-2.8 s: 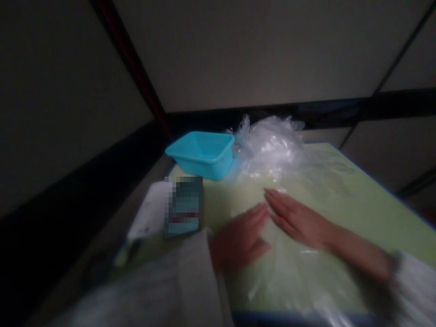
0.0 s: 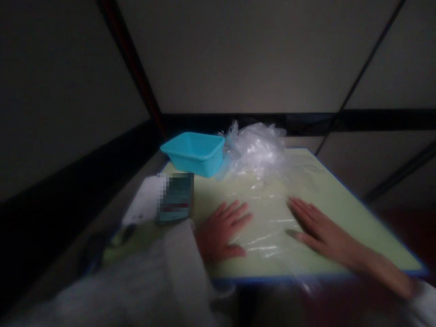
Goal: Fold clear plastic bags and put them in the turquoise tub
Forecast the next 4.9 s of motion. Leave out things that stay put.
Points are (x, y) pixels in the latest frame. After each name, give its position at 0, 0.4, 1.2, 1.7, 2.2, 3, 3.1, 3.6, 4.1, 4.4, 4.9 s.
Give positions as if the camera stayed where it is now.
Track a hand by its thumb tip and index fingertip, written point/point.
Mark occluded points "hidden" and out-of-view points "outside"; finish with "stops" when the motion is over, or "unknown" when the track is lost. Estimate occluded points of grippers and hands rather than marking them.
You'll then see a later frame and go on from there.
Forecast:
clear plastic bag: (269, 229) (265, 227) (267, 228) (265, 228) (267, 225) (262, 223) (260, 223) (262, 225) (261, 228) stops
left hand: (248, 257)/(252, 215) (307, 318)/(295, 240) (237, 297)/(243, 231) (246, 264)/(257, 259) (262, 304)/(276, 254) (224, 202)/(229, 194) (223, 201)/(228, 192) (222, 205)/(232, 193) (234, 211)/(235, 211) (242, 228)/(247, 203) (244, 231)/(247, 205)
right hand: (295, 239)/(291, 204) (282, 265)/(277, 223) (309, 301)/(286, 255) (279, 231)/(276, 232) (286, 280)/(269, 229) (266, 192)/(261, 191) (265, 191)/(261, 190) (272, 197)/(263, 176) (261, 218)/(248, 194) (260, 239)/(250, 199) (258, 237)/(251, 200)

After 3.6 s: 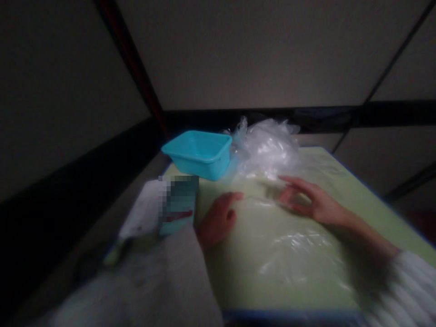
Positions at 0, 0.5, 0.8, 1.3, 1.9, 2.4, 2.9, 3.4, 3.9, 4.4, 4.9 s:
clear plastic bag: (278, 238) (277, 243) (276, 243) (277, 242) (282, 241) (282, 237) (286, 234) (286, 235) (279, 244) (272, 254) (270, 255)
left hand: (231, 212)/(241, 199) (244, 220)/(245, 220) (254, 240)/(259, 211) (256, 244)/(258, 213) (248, 238)/(253, 207) (247, 238)/(249, 208) (248, 239)/(254, 204) (252, 248)/(261, 217) (260, 298)/(277, 263) unknown
right hand: (289, 205)/(278, 181) (277, 231)/(261, 201) (275, 254)/(264, 207) (273, 251)/(264, 208) (291, 217)/(283, 187) (290, 209)/(283, 184) (295, 206)/(290, 176) (295, 210)/(279, 195) (289, 216)/(272, 202) (272, 241)/(250, 219) (302, 208)/(285, 202)

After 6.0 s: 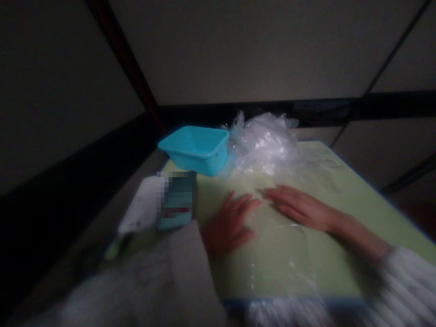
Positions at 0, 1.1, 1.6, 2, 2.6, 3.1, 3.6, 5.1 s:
clear plastic bag: (276, 254) (277, 254) (276, 238) (276, 239) (277, 213) (271, 208) (268, 206) (263, 208)
left hand: (254, 234)/(261, 205) (251, 220)/(257, 208) (249, 217)/(253, 211) (248, 216)/(252, 212) (256, 225)/(254, 234) (252, 212)/(248, 219) (248, 210)/(242, 200) (242, 213)/(232, 189)
right hand: (279, 210)/(263, 197) (281, 205)/(271, 211) (293, 324)/outside unknown

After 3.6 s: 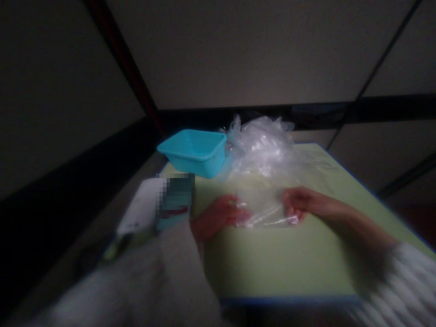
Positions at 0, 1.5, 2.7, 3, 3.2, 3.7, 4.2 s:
left hand: (245, 211)/(239, 202) (239, 214)/(229, 190) (238, 224)/(232, 194) (234, 223)/(236, 198) (250, 239)/(259, 215) (259, 263)/(261, 219) (255, 254)/(261, 229)
right hand: (283, 204)/(287, 207) (276, 231)/(261, 221) (291, 221)/(290, 208) (286, 212)/(287, 207) (273, 214)/(264, 194) (265, 233)/(258, 199) (274, 231)/(262, 207)

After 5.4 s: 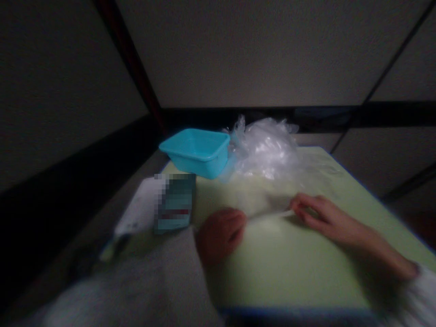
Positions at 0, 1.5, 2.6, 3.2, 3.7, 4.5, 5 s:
clear plastic bag: (267, 211) (263, 230) (264, 229) (265, 227) (263, 227) (259, 215) (259, 206)
left hand: (241, 228)/(247, 228) (227, 201)/(219, 187) (235, 214)/(236, 201) (236, 213)/(235, 201) (236, 214)/(236, 203) (235, 215)/(236, 202) (232, 209)/(230, 197)
right hand: (297, 213)/(295, 218) (311, 258)/(312, 249) (284, 226)/(279, 228) (301, 259)/(311, 266) (301, 249)/(303, 261) (289, 222)/(286, 225) (279, 199)/(283, 198)

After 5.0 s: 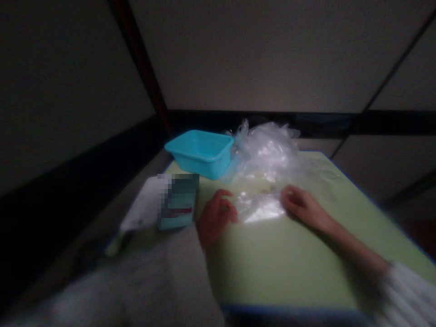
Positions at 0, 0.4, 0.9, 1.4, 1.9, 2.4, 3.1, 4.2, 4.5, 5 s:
clear plastic bag: (260, 207) (256, 206) (255, 206) (256, 207) (260, 206) (255, 206) (260, 228) stops
left hand: (234, 210)/(232, 198) (233, 207)/(229, 195) (233, 207)/(230, 196) (242, 213)/(248, 200) (269, 230)/(261, 201) (241, 227)/(247, 198) (245, 225)/(251, 200) (277, 300)/(283, 256) (277, 305)/(289, 253) (279, 310)/(287, 253)
right hand: (280, 201)/(284, 201) (280, 201)/(279, 193) (269, 215)/(262, 196) (267, 216)/(261, 193) (266, 215)/(261, 194) (269, 210)/(263, 193) (280, 217)/(276, 220) (270, 244)/(246, 226) (262, 250)/(241, 227) (252, 216)/(239, 200)

